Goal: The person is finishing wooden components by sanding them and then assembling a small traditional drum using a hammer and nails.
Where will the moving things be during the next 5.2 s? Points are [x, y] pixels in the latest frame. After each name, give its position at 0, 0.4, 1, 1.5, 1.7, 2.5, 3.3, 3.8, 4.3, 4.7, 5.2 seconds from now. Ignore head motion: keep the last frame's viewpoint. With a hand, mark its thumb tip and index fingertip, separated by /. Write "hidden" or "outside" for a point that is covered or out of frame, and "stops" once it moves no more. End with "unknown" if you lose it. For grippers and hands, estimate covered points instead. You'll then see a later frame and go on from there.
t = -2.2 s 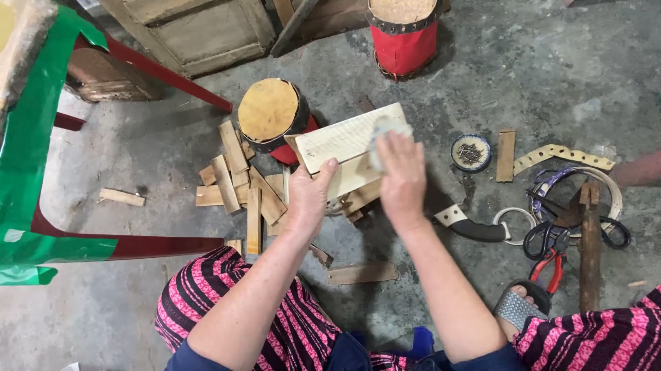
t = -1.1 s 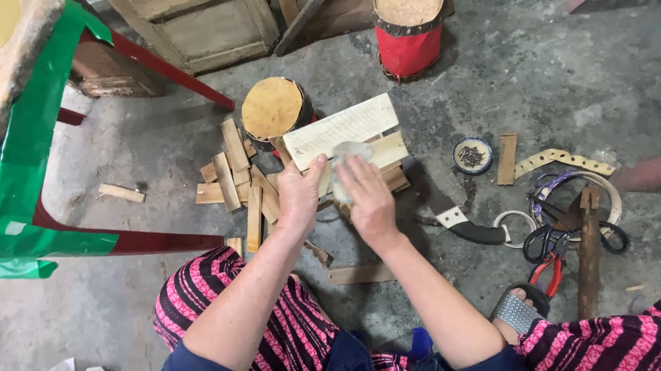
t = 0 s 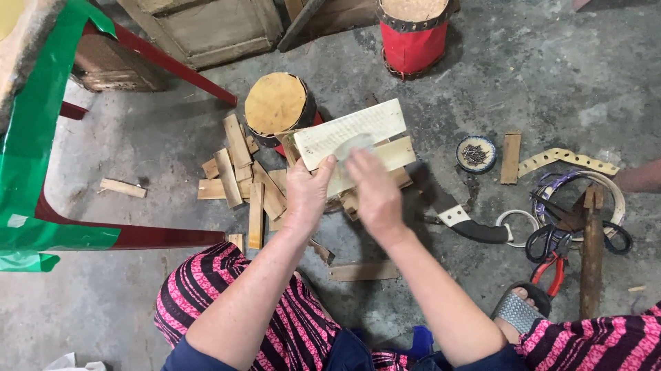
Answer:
wooden slats on a hoop (drum frame): [349, 149] [347, 154] [346, 154] [347, 149] [347, 152] [340, 145] [353, 155] [351, 156] [351, 165] [344, 172] [344, 171]
piece of sandpaper: [354, 149] [386, 136] [382, 139] [356, 157] [387, 141] [349, 161] [370, 146] [383, 143] [379, 148] [354, 165] [365, 154]
left hand: [336, 158]/[328, 157] [337, 159]/[330, 158] [338, 159]/[328, 159] [334, 157]/[328, 155] [337, 159]/[328, 158] [324, 154]/[319, 149] [342, 162]/[334, 164] [334, 160]/[332, 161] [336, 168]/[335, 167] [332, 172]/[333, 172] [332, 175]/[333, 173]
right hand: [356, 175]/[344, 160] [387, 156]/[378, 142] [380, 160]/[370, 147] [350, 180]/[339, 163] [386, 160]/[375, 147] [348, 185]/[339, 171] [376, 169]/[361, 156] [383, 163]/[373, 152] [382, 177]/[371, 154] [368, 195]/[346, 170] [376, 181]/[358, 158]

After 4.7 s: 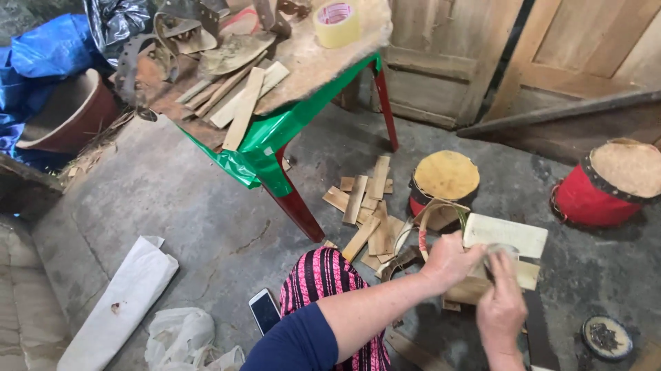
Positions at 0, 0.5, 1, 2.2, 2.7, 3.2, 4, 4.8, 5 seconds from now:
wooden slats on a hoop (drum frame): [487, 256] [488, 255] [496, 257] [547, 287] [548, 282] [546, 274] [537, 273] [544, 278] [545, 278]
piece of sandpaper: [501, 257] [517, 254] [508, 258] [557, 263] [628, 272] outside [606, 281] [575, 291] [601, 293]
left hand: [479, 249]/[472, 248] [477, 251]/[472, 249] [478, 255]/[475, 248] [525, 285]/[520, 275] [522, 279]/[519, 273] [512, 263]/[506, 254] [509, 264]/[506, 257] [516, 273]/[516, 269] [513, 272]/[514, 269]
right hand: [495, 290]/[492, 256] [511, 283]/[508, 253] [503, 295]/[498, 260] [558, 294]/[539, 266] [639, 299]/[624, 276] outside [620, 305]/[616, 295] [561, 305]/[548, 281] [585, 301]/[577, 278]

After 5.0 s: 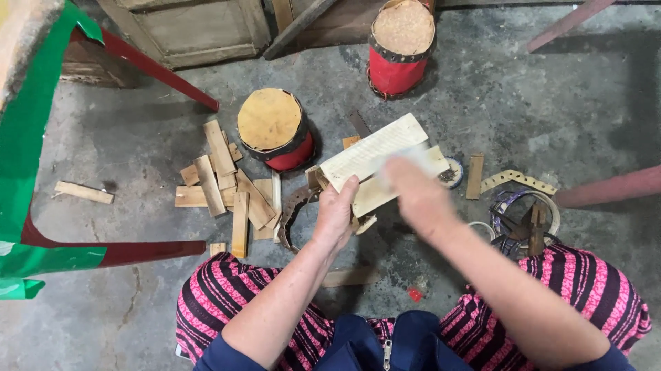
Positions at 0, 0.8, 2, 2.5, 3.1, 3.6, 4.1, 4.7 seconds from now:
wooden slats on a hoop (drum frame): [376, 168] [368, 163] [372, 171] [377, 169] [385, 183] [385, 182] [383, 186] [374, 162]
piece of sandpaper: [405, 163] [413, 157] [393, 167] [431, 133] [382, 169] [401, 155] [419, 146] [425, 137]
left hand: [352, 180]/[354, 174] [345, 176]/[345, 169] [355, 182]/[352, 174] [357, 184]/[356, 178] [369, 195]/[368, 186] [370, 197]/[369, 186] [372, 198]/[369, 185] [353, 178]/[351, 171]
right hand: [399, 176]/[387, 160] [410, 168]/[399, 154] [395, 180]/[377, 167] [434, 146]/[423, 131] [389, 183]/[369, 169] [404, 164]/[386, 151] [418, 156]/[404, 142] [431, 151]/[422, 135]

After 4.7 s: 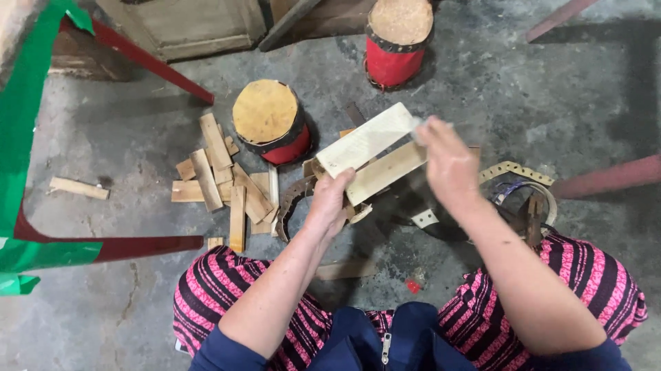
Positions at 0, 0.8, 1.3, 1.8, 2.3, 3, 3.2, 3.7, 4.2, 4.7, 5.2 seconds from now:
piece of sandpaper: [423, 131] [445, 125] [436, 122] [389, 161] [408, 141] [396, 157] [409, 144] [395, 158] [398, 155] [415, 145] [389, 164]
left hand: [350, 172]/[349, 165] [353, 173]/[351, 166] [354, 175]/[350, 163] [355, 179]/[354, 169] [355, 183]/[353, 171] [356, 183]/[356, 173] [357, 183]/[356, 173] [354, 183]/[354, 174] [357, 185]/[356, 174] [364, 187]/[362, 177] [355, 184]/[355, 175]
right hand: [429, 145]/[420, 129] [453, 131]/[448, 120] [447, 134]/[436, 113] [390, 173]/[376, 158] [410, 155]/[399, 139] [391, 174]/[380, 158] [407, 156]/[396, 140] [396, 169]/[385, 154] [399, 169]/[388, 153] [413, 154]/[401, 140] [389, 180]/[375, 166]

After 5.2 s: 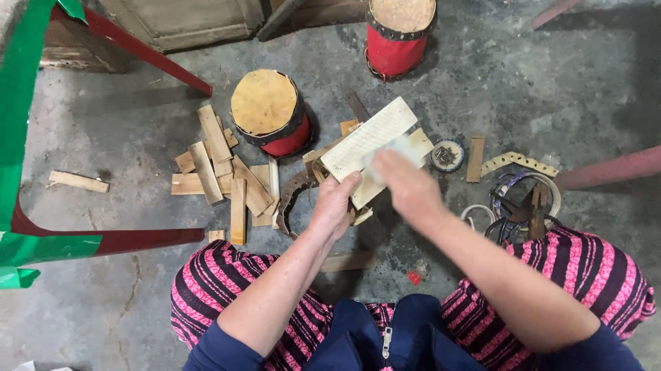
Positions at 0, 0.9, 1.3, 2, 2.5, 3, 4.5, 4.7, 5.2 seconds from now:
wooden slats on a hoop (drum frame): [372, 154] [370, 151] [382, 166] [382, 171] [382, 167] [377, 165] [373, 150] [369, 151] [369, 143]
piece of sandpaper: [389, 157] [426, 123] [390, 154] [398, 143] [382, 163] [411, 139] [395, 148] [411, 144] [447, 119]
left hand: [355, 177]/[355, 168] [354, 173]/[353, 165] [372, 185]/[371, 171] [373, 193]/[375, 180] [368, 185]/[369, 170] [363, 184]/[363, 171] [351, 167]/[351, 160] [349, 170]/[347, 162] [345, 161]/[340, 156]
right hand: [389, 173]/[375, 159] [432, 139]/[418, 118] [394, 165]/[375, 151] [399, 152]/[389, 138] [383, 174]/[368, 161] [407, 150]/[394, 135] [393, 159]/[380, 144] [408, 151]/[391, 137] [453, 128]/[445, 110]

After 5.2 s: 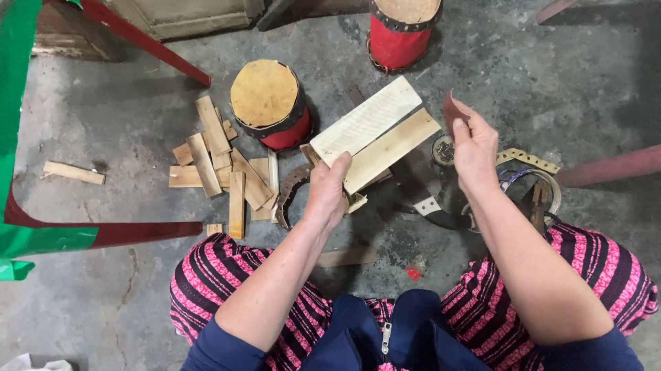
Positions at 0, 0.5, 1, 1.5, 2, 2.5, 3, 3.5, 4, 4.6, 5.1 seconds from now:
wooden slats on a hoop (drum frame): [372, 137] [378, 139] [380, 144] [373, 151] [371, 149] [379, 150] [374, 151] [383, 155] [387, 164] [381, 161] [378, 163]
piece of sandpaper: [452, 113] [440, 131] [438, 113] [390, 154] [391, 160] [422, 126] [397, 148] [434, 115] [390, 153] [383, 148] [411, 132]
left hand: [347, 156]/[342, 150] [357, 162]/[353, 156] [362, 167]/[356, 159] [360, 170]/[357, 163] [358, 168]/[353, 163] [363, 168]/[358, 163] [362, 169]/[359, 161] [365, 171]/[361, 167] [371, 178]/[368, 171] [365, 178]/[364, 173] [367, 178]/[362, 171]
right hand: [458, 123]/[451, 104] [442, 129]/[439, 115] [439, 122]/[432, 103] [393, 169]/[374, 153] [393, 174]/[373, 158] [424, 137]/[410, 124] [399, 159]/[385, 143] [440, 131]/[424, 110] [387, 164]/[369, 150] [393, 160]/[371, 146] [413, 142]/[398, 127]

